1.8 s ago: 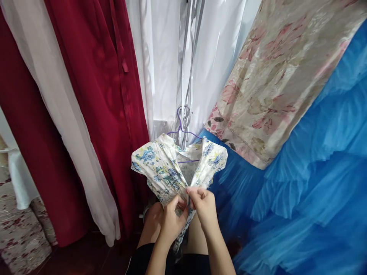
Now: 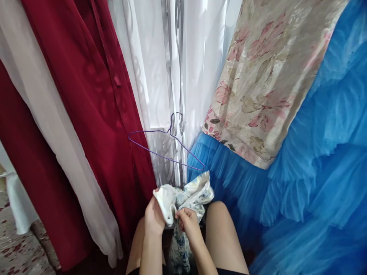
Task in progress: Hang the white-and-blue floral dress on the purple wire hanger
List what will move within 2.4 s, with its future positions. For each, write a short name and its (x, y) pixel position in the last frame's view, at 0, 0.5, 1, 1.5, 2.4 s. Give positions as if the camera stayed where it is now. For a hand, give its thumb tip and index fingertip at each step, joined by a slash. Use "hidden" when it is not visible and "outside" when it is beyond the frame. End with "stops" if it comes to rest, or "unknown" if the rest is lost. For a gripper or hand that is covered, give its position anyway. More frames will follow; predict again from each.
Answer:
white-and-blue floral dress: (181, 210) (189, 227) (205, 246) (178, 212) (178, 193)
purple wire hanger: (169, 145) (169, 145) (169, 145) (169, 145) (181, 147)
right hand: (176, 208)/(179, 218) (187, 224)/(184, 219) (223, 234)/(219, 221) unknown

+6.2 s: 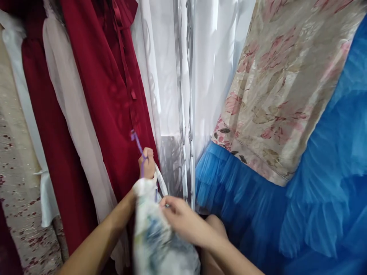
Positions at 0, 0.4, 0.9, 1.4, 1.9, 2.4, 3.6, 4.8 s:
white-and-blue floral dress: (158, 241) (122, 237) (192, 205) (189, 211) (179, 210) (182, 211) (190, 209) (195, 200)
purple wire hanger: (143, 160) (135, 191) (202, 153) (185, 160) (193, 156) stops
left hand: (151, 147)/(153, 154) (164, 151)/(170, 159) unknown

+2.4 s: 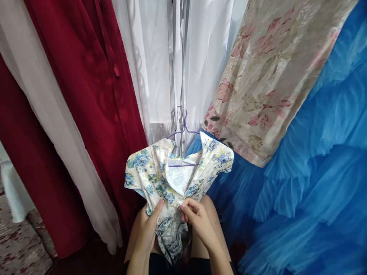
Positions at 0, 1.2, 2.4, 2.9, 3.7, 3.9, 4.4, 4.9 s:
white-and-blue floral dress: (174, 195) (182, 193) (186, 184) (185, 191) (184, 191) (184, 183) (185, 186) (174, 209)
left hand: (163, 199)/(160, 195) (191, 211)/(191, 212) (192, 191)/(194, 194) (185, 141)/(186, 142) (186, 169)/(190, 170) (190, 197)/(192, 195) (160, 148)/(156, 141) (154, 173)/(155, 173)
right hand: (181, 202)/(182, 212) (196, 174)/(196, 184) (191, 206)/(202, 214) (185, 208)/(188, 211) (195, 138)/(193, 144) (222, 127)/(221, 135) (243, 145)/(242, 151) (194, 183)/(199, 182)

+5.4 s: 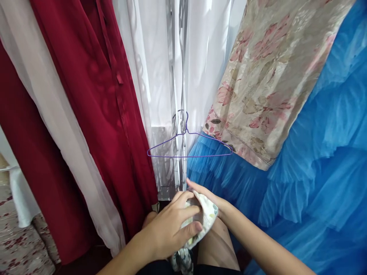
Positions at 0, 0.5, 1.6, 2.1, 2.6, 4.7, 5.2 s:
white-and-blue floral dress: (195, 225) (217, 248) (180, 182) (192, 188) (188, 197) (168, 200) (172, 199)
purple wire hanger: (189, 143) (189, 143) (189, 144) (187, 138) (188, 139) (178, 147) (178, 147)
left hand: (203, 223)/(207, 217) (197, 246)/(200, 226) (166, 141)/(165, 145) unknown

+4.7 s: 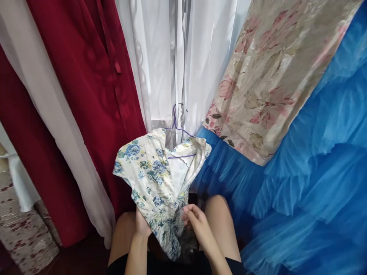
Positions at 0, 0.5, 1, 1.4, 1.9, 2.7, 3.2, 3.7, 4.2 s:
white-and-blue floral dress: (165, 191) (169, 190) (170, 185) (171, 182) (173, 183) (173, 180) (174, 187) (174, 185) (172, 181)
left hand: (150, 191)/(160, 185) (161, 198)/(157, 191) (184, 216)/(192, 206) (184, 209)/(186, 210) (181, 204)/(186, 202) (175, 195)/(179, 188) (163, 133)/(164, 127) (172, 144)/(181, 139) (170, 143)/(177, 138)
right hand: (185, 206)/(184, 213) (182, 208)/(188, 218) (188, 207)/(193, 202) (187, 214)/(190, 210) (183, 215)/(189, 222) (183, 219)/(188, 224) (175, 232)/(181, 240) (175, 141)/(172, 151) (172, 145)/(173, 150)

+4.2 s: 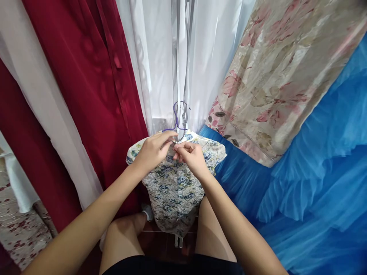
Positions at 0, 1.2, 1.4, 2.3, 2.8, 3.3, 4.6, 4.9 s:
white-and-blue floral dress: (175, 183) (186, 213) (181, 244) (181, 221) (182, 212) (165, 183) (179, 197) (177, 177)
purple wire hanger: (177, 130) (177, 130) (177, 130) (177, 130) (177, 130) (178, 143) (175, 137) (164, 123)
left hand: (172, 143)/(180, 138) (172, 199)/(165, 202) (178, 211)/(171, 216) unknown
right hand: (175, 145)/(175, 151) (203, 199)/(202, 201) (191, 210)/(180, 208) unknown

